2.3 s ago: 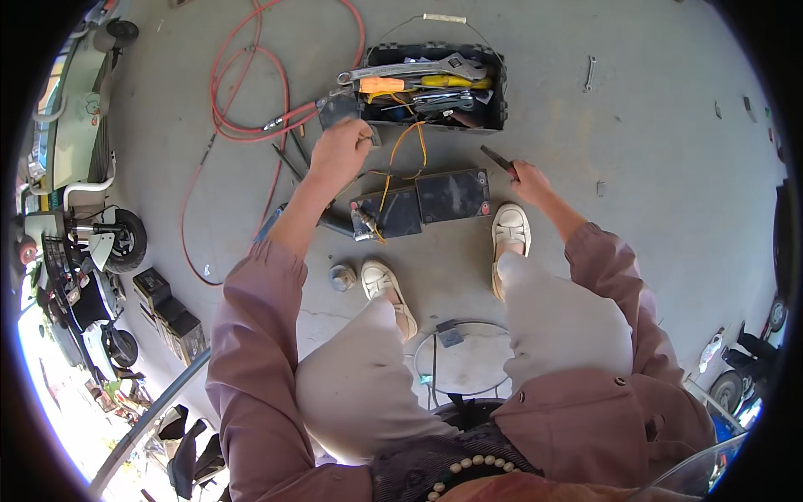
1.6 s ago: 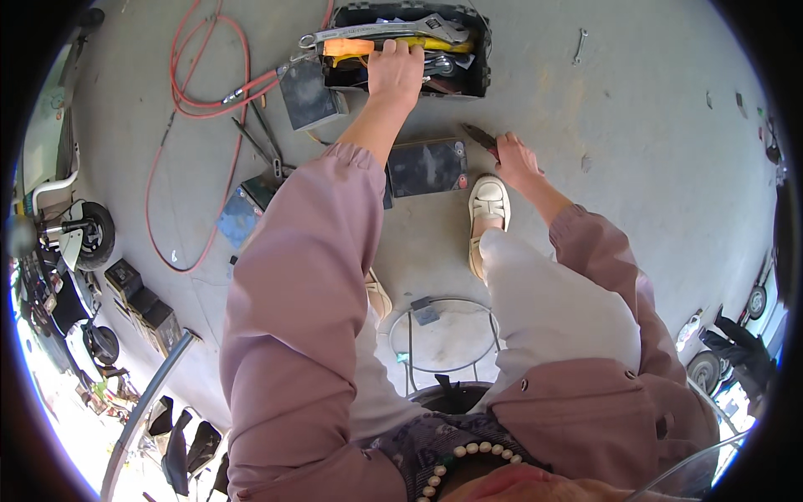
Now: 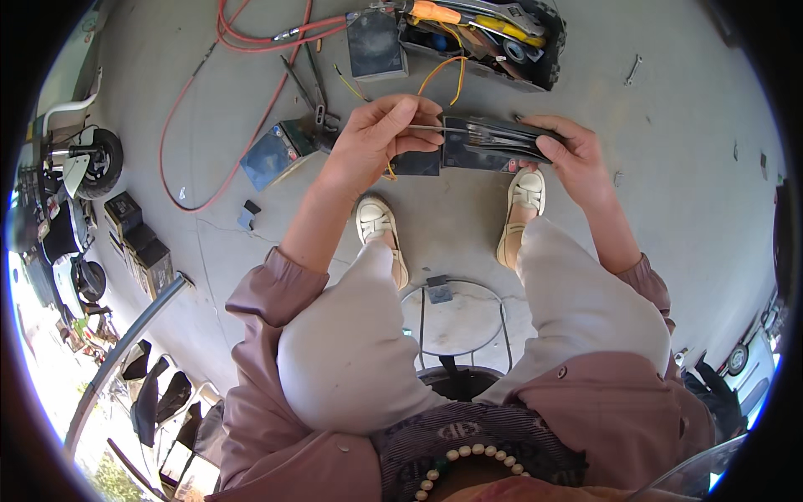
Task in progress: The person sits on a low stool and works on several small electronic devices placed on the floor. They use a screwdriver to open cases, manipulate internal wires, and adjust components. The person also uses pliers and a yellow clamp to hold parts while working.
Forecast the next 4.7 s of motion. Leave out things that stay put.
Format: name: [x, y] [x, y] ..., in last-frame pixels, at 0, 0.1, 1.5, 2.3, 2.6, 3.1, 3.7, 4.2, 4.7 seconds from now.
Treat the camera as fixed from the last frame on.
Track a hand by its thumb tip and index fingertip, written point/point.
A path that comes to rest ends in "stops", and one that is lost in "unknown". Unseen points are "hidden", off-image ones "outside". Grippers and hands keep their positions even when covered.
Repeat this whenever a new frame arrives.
folding hex key set: [504, 138] [502, 136] [572, 141] [561, 141] stops
steel screwdriver bit socket: hidden hidden [369, 155] [363, 148] [362, 142] [341, 132] hidden hidden [350, 128]
left hand: [394, 97]/[425, 105] [394, 92]/[429, 103] [385, 176]/[387, 154] [354, 155]/[360, 143] [351, 152]/[354, 141] [332, 136]/[332, 129] [378, 174]/[369, 150] [349, 160]/[341, 154] [352, 137]/[343, 127]
right hand: [536, 135]/[521, 121] [538, 136]/[522, 120] [582, 144]/[578, 133] [564, 156]/[563, 141] [562, 154]/[561, 140] [560, 154]/[560, 138] [559, 160]/[560, 143] [561, 160]/[561, 144] [556, 151]/[558, 138]

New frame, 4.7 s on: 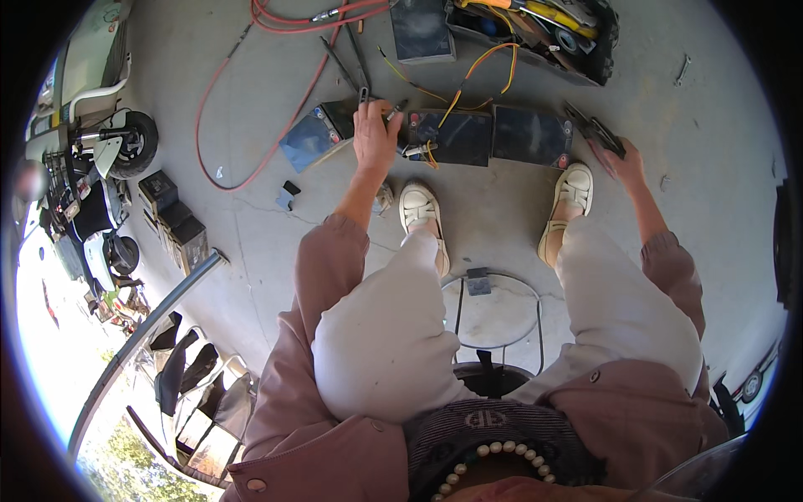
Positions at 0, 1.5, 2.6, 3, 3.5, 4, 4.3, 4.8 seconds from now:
folding hex key set: [607, 138] [622, 157] [537, 133] [439, 91] [406, 114] [393, 126] [387, 130] [394, 128]
yellow wire with terminals: [463, 85] [420, 74] [446, 70] [448, 74] hidden hidden hidden hidden
left hand: [397, 120]/[388, 109] [368, 117]/[360, 112] [414, 127]/[410, 118] [425, 122]/[421, 115] stops
right hand: [605, 149]/[607, 135] [633, 171]/[631, 144] [558, 152]/[542, 119] [471, 92]/[446, 69] [432, 110]/[404, 93] [413, 121]/[394, 109] [410, 129]/[386, 113] [414, 113]/[404, 94]

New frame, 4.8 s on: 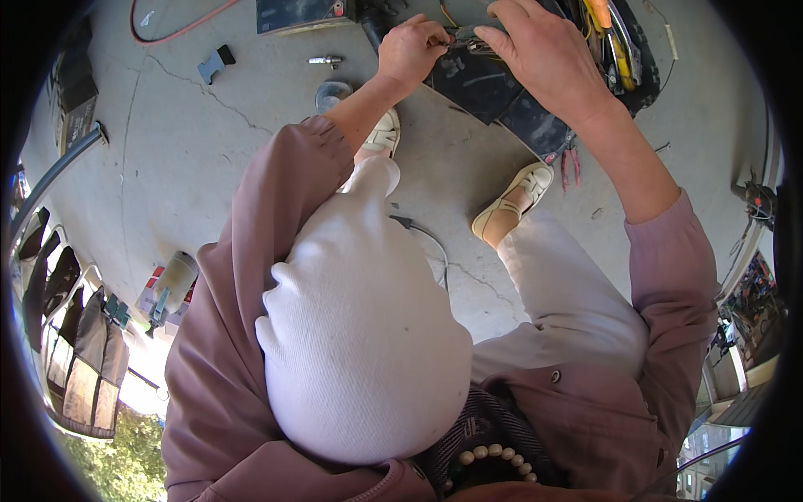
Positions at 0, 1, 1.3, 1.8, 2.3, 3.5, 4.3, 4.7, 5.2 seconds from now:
folding hex key set: [477, 41] [499, 37] [637, 109] [583, 168] [585, 155] stops
orange-handled screwdriver: hidden hidden hidden [583, 2] [583, 2] [586, 15] [706, 217] [572, 178] [576, 197]
large adjustable wrench: hidden hidden hidden [611, 18] [611, 18] [602, 15] [689, 188] [587, 164] [596, 165]
yellow-handled tool: hidden hidden hidden [613, 51] [613, 51] hidden [669, 162] [630, 153] [616, 135]
left hand: [446, 48]/[448, 41] [447, 51]/[448, 42] [440, 49]/[443, 40] [430, 50]/[432, 41] [425, 49]/[429, 40] [434, 54]/[436, 45] [428, 51]/[431, 41] [419, 47]/[422, 39] [414, 43]/[418, 36]
right hand: [497, 42]/[503, 20] [504, 49]/[517, 33] [643, 113]/[642, 101] [594, 175]/[590, 170] [630, 127]/[631, 124] [596, 34]/[610, 26] [670, 180]/[678, 177] [580, 169]/[583, 164] [580, 184]/[587, 169]

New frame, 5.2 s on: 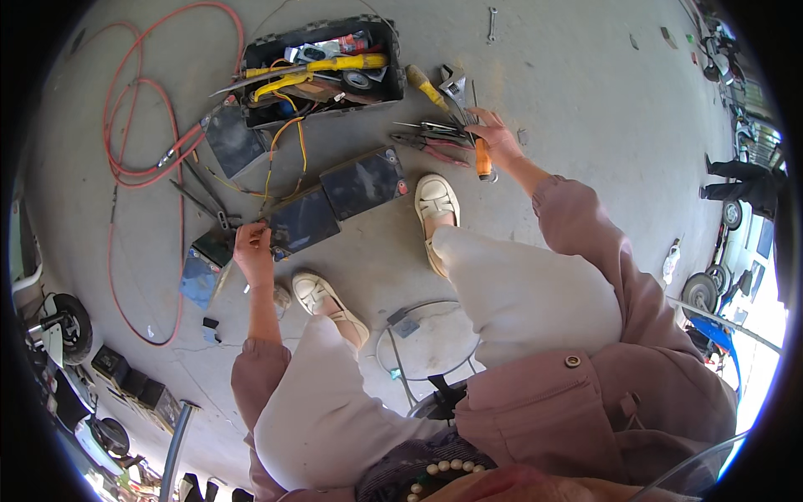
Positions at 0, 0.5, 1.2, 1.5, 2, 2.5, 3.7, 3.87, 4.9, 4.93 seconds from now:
orange-handled screwdriver: [483, 156] [499, 160] [503, 98] [283, 189] [224, 255] [220, 265] stops
large adjustable wrench: [465, 114] [483, 124] stops
yellow wire with terminals: [271, 153] [275, 152] [278, 161] [280, 162] [276, 168] stops
left hand: [266, 233]/[261, 228] [269, 231]/[265, 226] [277, 226]/[270, 217] [279, 221]/[271, 211] stops
right hand: [477, 141]/[465, 127] [482, 144]/[492, 131] [507, 106]/[499, 92] [308, 167]/[290, 153] [243, 240]/[221, 239] [237, 247]/[216, 247] [246, 251]/[208, 249] [239, 254]/[201, 250] [236, 262]/[202, 244] [236, 263]/[204, 244]

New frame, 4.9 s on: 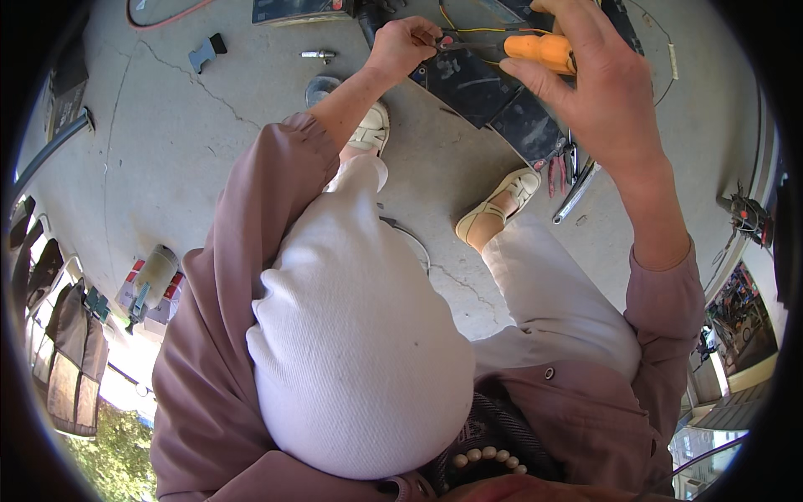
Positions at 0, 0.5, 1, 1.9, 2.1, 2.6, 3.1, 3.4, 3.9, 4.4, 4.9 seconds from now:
right hand: [514, 61]/[544, 16] [517, 44]/[546, 24] [524, 63]/[528, 17] [515, 55]/[531, 8] [538, 59]/[539, 18] [527, 53]/[538, 32] [521, 40]/[538, 12] [528, 50]/[534, 4] [525, 56]/[537, 16] [542, 47]/[557, 23] [548, 51]/[560, 24]

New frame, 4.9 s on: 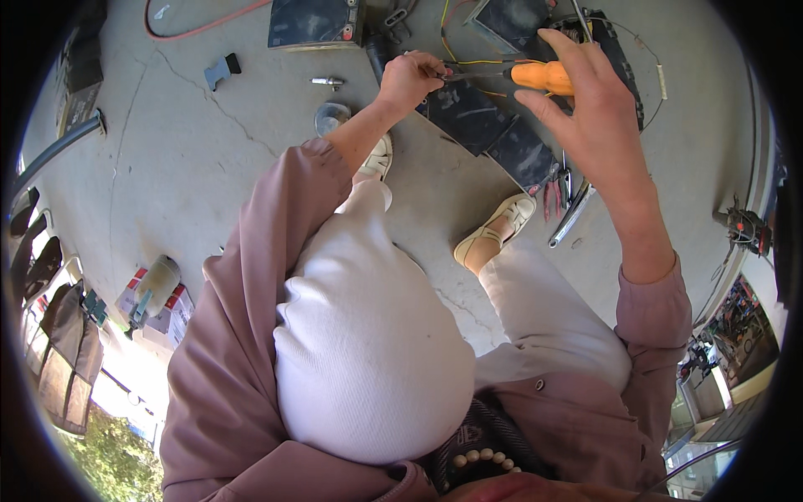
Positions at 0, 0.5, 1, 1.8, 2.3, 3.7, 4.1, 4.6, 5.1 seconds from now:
orange-handled screwdriver: [545, 77] [564, 88] [617, 148] [621, 197] [668, 218] [589, 208] [606, 214] stops
yellow wire with terminals: [494, 61] [498, 60] [513, 62] stops
small terminal screw: hidden hidden hidden [596, 137] [653, 176] [570, 188] hidden hidden hidden
left hand: [438, 83]/[442, 71] [437, 86]/[443, 70] [443, 81]/[452, 70] [595, 127]/[599, 128] [650, 171]/[648, 165] [566, 181]/[564, 173] [529, 128]/[531, 119] outside [491, 19]/[495, 10]
right hand: [538, 82]/[550, 57] [567, 98]/[568, 76] [619, 154]/[625, 142] [633, 162]/[619, 163] [653, 194]/[658, 184] [573, 191]/[590, 197] [591, 197]/[600, 192] stops

